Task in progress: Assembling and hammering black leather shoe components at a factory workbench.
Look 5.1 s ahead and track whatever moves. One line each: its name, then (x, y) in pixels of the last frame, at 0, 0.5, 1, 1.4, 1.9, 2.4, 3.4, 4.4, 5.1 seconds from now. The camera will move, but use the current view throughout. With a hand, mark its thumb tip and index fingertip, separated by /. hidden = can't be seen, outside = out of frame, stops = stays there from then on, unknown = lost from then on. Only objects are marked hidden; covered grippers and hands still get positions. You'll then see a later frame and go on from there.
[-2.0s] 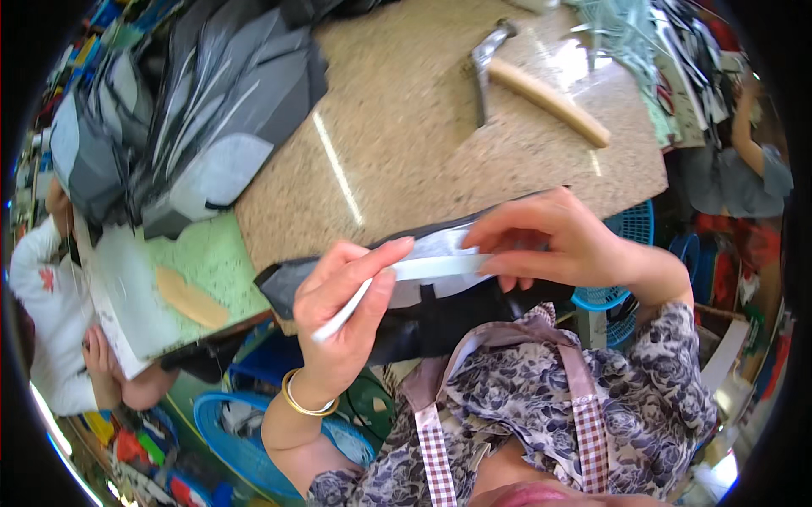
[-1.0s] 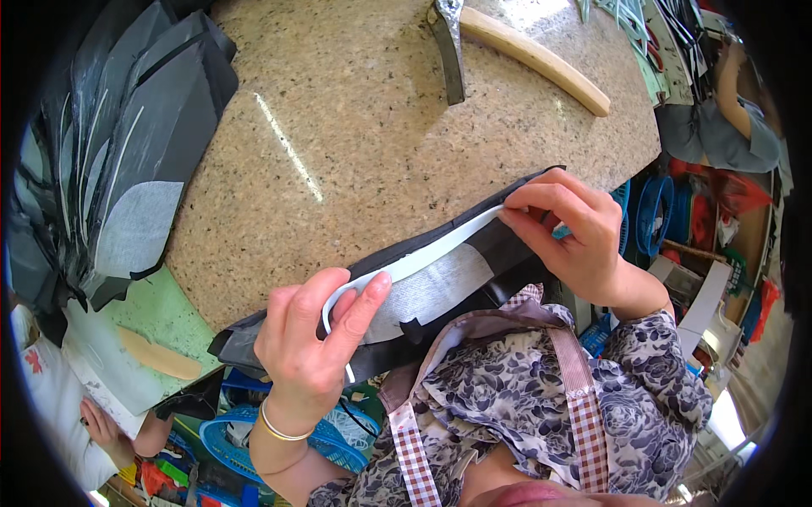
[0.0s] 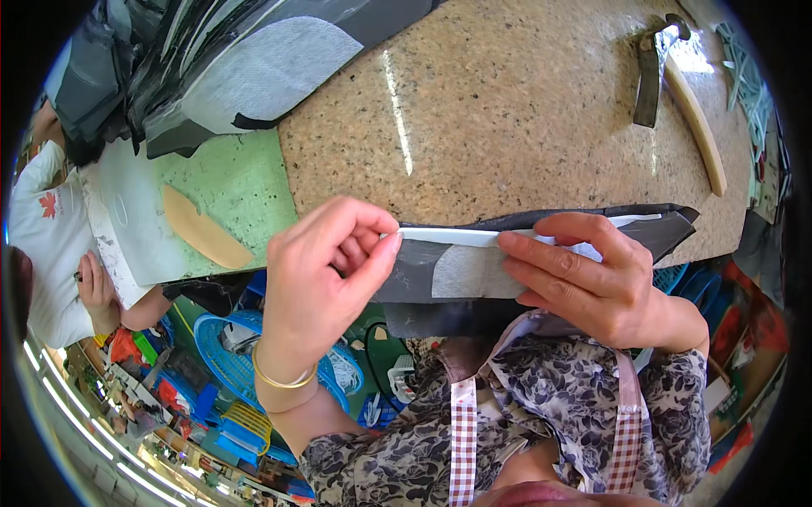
black leather shoe upper: (480, 264) (533, 259) (530, 209) (547, 222) (515, 236) (534, 235) (514, 231) (530, 235) (527, 224)
pale blue reinforcing strip: (488, 237) (510, 226) (542, 200) (639, 199) hidden hidden (460, 205) hidden hidden
left hand: (393, 240)/(381, 228) (484, 295)/(493, 273) (518, 157)/(493, 97) (518, 268)/(528, 246) (541, 281)/(551, 248) (571, 292)/(567, 281) (435, 221)/(340, 77) (449, 314)/(434, 220) (498, 274)/(518, 250)
right hand: (542, 292)/(523, 256) (576, 266)/(566, 226) (554, 273)/(560, 231) (584, 285)/(588, 263) (623, 267)/(621, 240) (658, 244)/(653, 231) (532, 242)/(509, 198) (565, 281)/(567, 221) (569, 273)/(546, 245)

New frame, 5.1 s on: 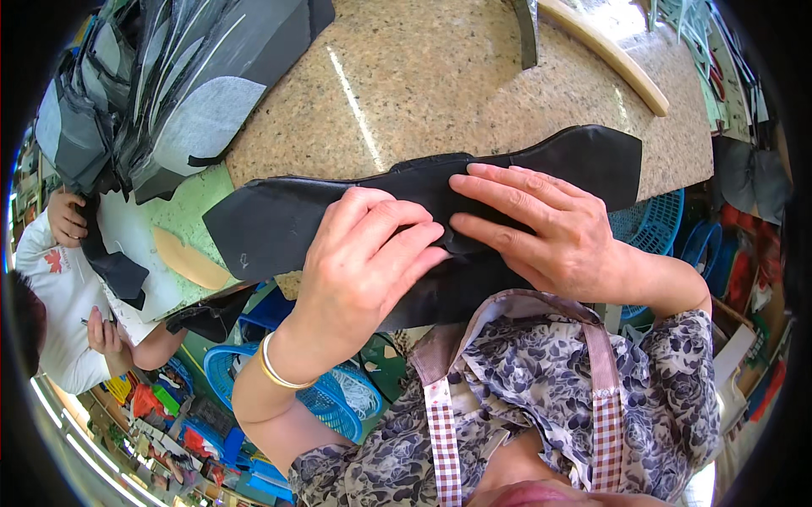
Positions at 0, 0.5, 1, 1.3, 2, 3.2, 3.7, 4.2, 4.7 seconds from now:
cobbler's hammer with wooden handle: (568, 23) (568, 23) (568, 23) (568, 23) (568, 23) (611, 156) (595, 165) (567, 194) (551, 224)
black leather shoe upper: (438, 203) (439, 228) (474, 298) stops
black leather shoe upper: (222, 112) (222, 112) (210, 112) (219, 117) (116, 350) (463, 223) (467, 226) (457, 240) (485, 241)
left hand: (425, 257)/(431, 228) (435, 288)/(441, 271) (272, 59)/(222, 32) (272, 64)/(242, 48) (89, 392)/(86, 384) (512, 185)/(537, 167) (513, 192)/(514, 175) (482, 214)/(493, 189) (471, 230)/(490, 201)
right hand: (506, 243)/(465, 219) (497, 268)/(470, 249) (409, 98)/(384, 71) (271, 2)/outside (284, 35)/outside (608, 195)/(609, 156) (600, 208)/(581, 164) (588, 214)/(567, 174) (570, 230)/(560, 180)

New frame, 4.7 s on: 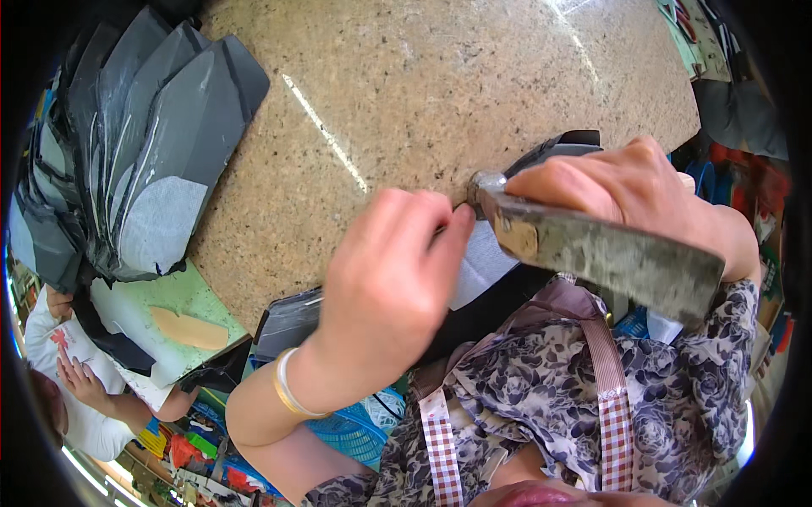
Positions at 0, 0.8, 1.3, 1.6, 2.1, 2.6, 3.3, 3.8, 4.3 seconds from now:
cobbler's hammer with wooden handle: (523, 231) (486, 279) (434, 306) (466, 249) (438, 277) (417, 307) outside stops
black leather shoe upper: (457, 260) (438, 269) (409, 288) (437, 249) (439, 236) (420, 249) (429, 248) (430, 265) (430, 265)
pale blue reinforcing strip: hidden hidden hidden hidden hidden hidden hidden (409, 142) (507, 41)
left hand: (439, 251)/(451, 218) (414, 261)/(415, 251) (382, 296)/(384, 282) (393, 260)/(396, 242) (364, 291)/(364, 258) (369, 301)/(360, 284) (373, 318)/(400, 273) (417, 219)/(447, 152) (370, 183)/(373, 138)
right hand: (545, 231)/(524, 180) (512, 267)/(489, 221) (486, 289)/(447, 244) (491, 253)/(464, 204) (464, 276)/(439, 227) (433, 287)/(394, 249) outside (485, 225)/(480, 215) (619, 49)/(570, 60)

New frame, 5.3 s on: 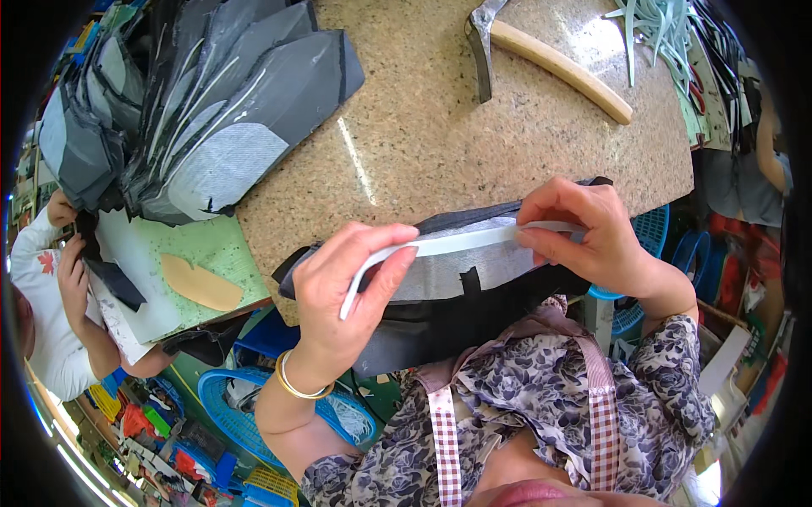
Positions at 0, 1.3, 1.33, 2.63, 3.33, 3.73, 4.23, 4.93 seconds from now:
black leather shoe upper: (459, 264) (474, 260) (474, 257) (436, 267) (460, 216) (427, 155) (457, 209) (487, 225)
pale blue reinforcing strip: (450, 242) (470, 234) (470, 234) (434, 247) (420, 174) (377, 95) (462, 201) (496, 197)
left hand: (411, 254)/(413, 232) (417, 250)/(417, 218) (419, 250)/(419, 217) (329, 247)/(311, 244) (417, 262)/(424, 244) (368, 222)/(389, 208) (434, 157)/(423, 103) (457, 260)/(491, 198)
right hand: (522, 237)/(523, 222) (541, 266)/(524, 233) (547, 246)/(531, 208) (481, 290)/(465, 260) (526, 225)/(477, 167) (528, 160)/(455, 112) (479, 270)/(468, 229) (570, 228)/(565, 196)

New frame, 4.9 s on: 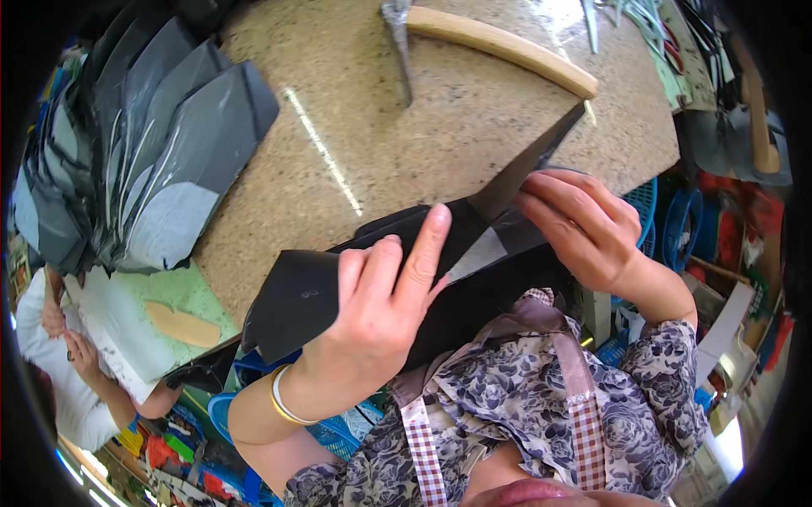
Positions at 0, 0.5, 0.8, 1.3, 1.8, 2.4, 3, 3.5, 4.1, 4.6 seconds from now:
black leather shoe upper: (438, 241) (447, 243) (453, 236) (454, 232) (440, 244) (431, 244) (418, 258) (406, 259) (411, 251) (386, 267)
pale blue reinforcing strip: (451, 204) (477, 197) (486, 194) (495, 183) hidden hidden hidden hidden hidden hidden
left hand: (417, 276)/(440, 210) (426, 245)/(422, 182) (420, 241)/(434, 183) (431, 251)/(433, 184) (421, 275)/(454, 230) (451, 292)/(440, 283) (472, 303)/(455, 296) (457, 297)/(455, 283) (345, 297)/(311, 274) (305, 247)/(261, 181)
right hand: (541, 226)/(530, 194) (533, 212)/(519, 184) (549, 232)/(528, 190) (536, 209)/(522, 181) (545, 242)/(533, 224) (543, 241)/(529, 225) (555, 240)/(547, 214) (496, 296)/(495, 204) (404, 277)/(355, 215) (420, 279)/(368, 254)

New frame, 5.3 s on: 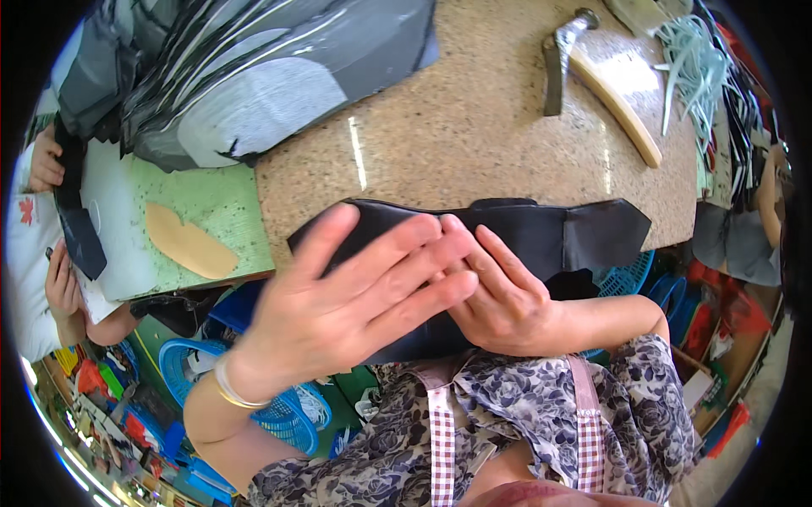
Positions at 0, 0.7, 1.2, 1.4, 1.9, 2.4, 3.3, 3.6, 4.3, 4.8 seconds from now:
cobbler's hammer with wooden handle: (591, 79) (591, 79) (591, 79) (591, 79) (591, 79) (591, 79) (591, 79) (591, 79) (591, 79) (570, 39)
black leather shoe upper: (488, 241) (485, 251) (483, 256) (484, 265) (498, 312) (426, 296) stops
black leather shoe upper: (273, 101) (273, 101) (273, 101) (273, 101) (273, 101) (273, 101) (279, 70) (99, 206) (435, 238) (523, 245)
left hand: (395, 305)/(421, 252) (446, 297)/(478, 261) (461, 307)/(483, 285) (459, 313)/(477, 291) (435, 350)/(449, 299) (394, 189)/(404, 149) (368, 64)/(353, 75) (55, 366)/(61, 374) (492, 231)/(509, 174) (558, 226)/(588, 206)
right hand: (455, 295)/(435, 246) (529, 288)/(509, 259) (536, 297)/(516, 269) (569, 289)/(552, 268) (560, 285)/(550, 262) (519, 472)/(495, 505) outside (351, 6)/(296, 2) (544, 218)/(523, 154) (561, 52)/outside

